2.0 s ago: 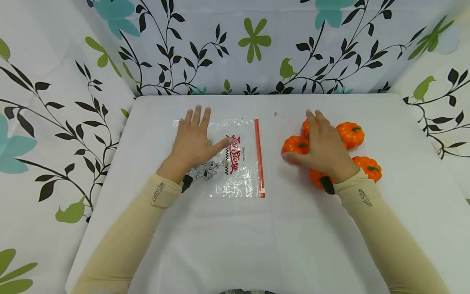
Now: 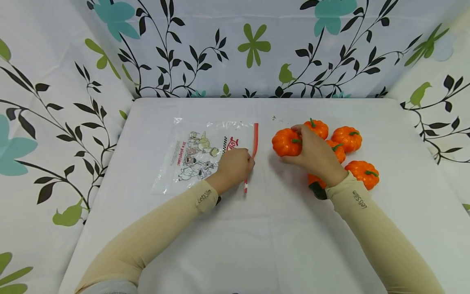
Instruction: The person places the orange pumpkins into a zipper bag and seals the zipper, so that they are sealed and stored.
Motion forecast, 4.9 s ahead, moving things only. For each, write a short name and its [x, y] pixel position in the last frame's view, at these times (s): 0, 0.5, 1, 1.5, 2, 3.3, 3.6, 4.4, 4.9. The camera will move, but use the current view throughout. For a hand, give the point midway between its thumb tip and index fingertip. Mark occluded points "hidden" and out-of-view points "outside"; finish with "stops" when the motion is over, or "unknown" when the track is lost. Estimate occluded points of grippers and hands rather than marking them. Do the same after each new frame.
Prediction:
clear printed zipper bag with red seal: [208, 157] [209, 155] [210, 156] [213, 157] [213, 157] [216, 150] stops
small orange pumpkin: [286, 143] [278, 143] [273, 146] [275, 147] [274, 147] [255, 159] hidden hidden hidden
left hand: [245, 162] [240, 158] [243, 159] [248, 157] [249, 157] [247, 151] [247, 151] [246, 149] [246, 144]
right hand: [282, 144] [273, 143] [268, 145] [270, 147] [270, 146] [251, 157] [249, 161] [245, 162] [253, 154]

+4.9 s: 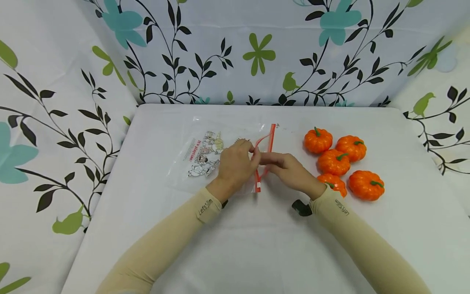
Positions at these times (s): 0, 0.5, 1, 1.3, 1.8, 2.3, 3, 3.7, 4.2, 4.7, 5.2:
small orange pumpkin: [330, 186] [330, 186] [330, 186] [328, 187] [321, 187] [298, 177] [270, 152] [261, 148] [258, 149] [252, 146] [244, 144]
left hand: [250, 151] [251, 148] [245, 143] [246, 143] [247, 144] [248, 146] [246, 149] [247, 148] [247, 147] [249, 149] [251, 150]
right hand: [257, 161] [297, 148] [315, 169] [320, 186] [317, 184] [294, 177] [268, 151] [258, 148] [265, 152] [260, 149] [262, 146]

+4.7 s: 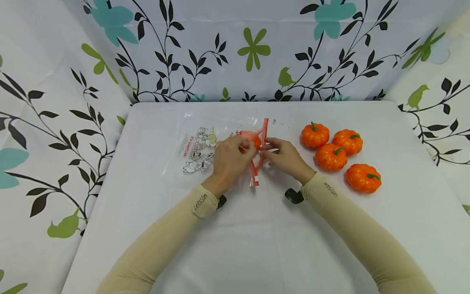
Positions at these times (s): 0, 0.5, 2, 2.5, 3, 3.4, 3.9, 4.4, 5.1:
small orange pumpkin: [363, 178] [363, 178] [363, 178] [363, 179] [354, 185] [331, 183] [289, 160] [267, 154] [258, 157]
right hand: [257, 146] [260, 143] [367, 173] [363, 180] [352, 183] [331, 180] [289, 159] [266, 153] [256, 157]

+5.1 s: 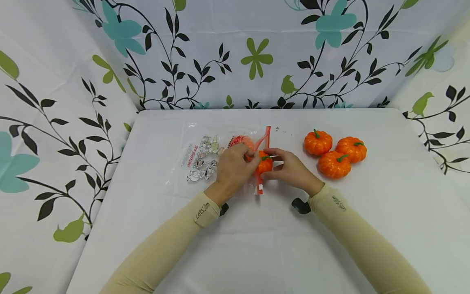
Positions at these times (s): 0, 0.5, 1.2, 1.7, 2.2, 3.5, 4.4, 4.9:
small orange pumpkin: [260, 163] [258, 167] [254, 171] hidden hidden [249, 175] stops
small orange pumpkin: [334, 165] [334, 165] [334, 165] [334, 165] [334, 165] [334, 165] [331, 168] [316, 168]
right hand: [258, 163] [261, 161] [258, 164] [263, 167] [314, 154] [336, 171] [330, 168] [315, 168]

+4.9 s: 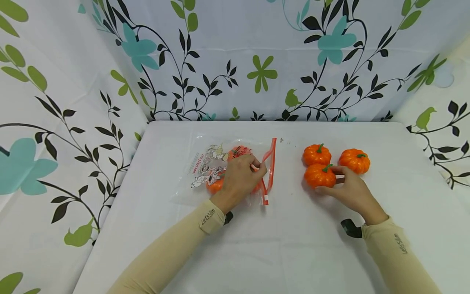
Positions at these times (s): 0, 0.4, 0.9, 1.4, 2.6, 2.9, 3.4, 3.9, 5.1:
small orange pumpkin: [319, 177] [301, 173] [280, 167] [272, 165] [262, 160] [261, 160] [253, 158] stops
right hand: [318, 178] [301, 175] [278, 168] [269, 165] [266, 163] [268, 167] [261, 166] [286, 159] [316, 157]

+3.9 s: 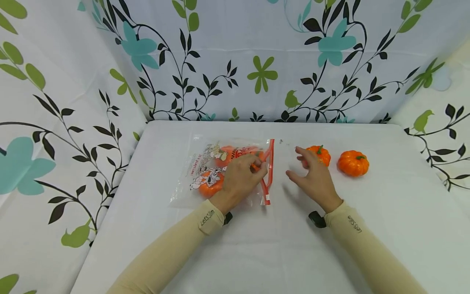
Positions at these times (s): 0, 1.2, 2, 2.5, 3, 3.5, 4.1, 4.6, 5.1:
small orange pumpkin: [316, 158] [316, 159] [305, 159] [281, 170] [272, 176] [264, 179] [261, 182] [259, 184] [256, 186]
right hand: [287, 160] [316, 158] [306, 158] [281, 169] [271, 175] [265, 178] [267, 178] [262, 182] [260, 182]

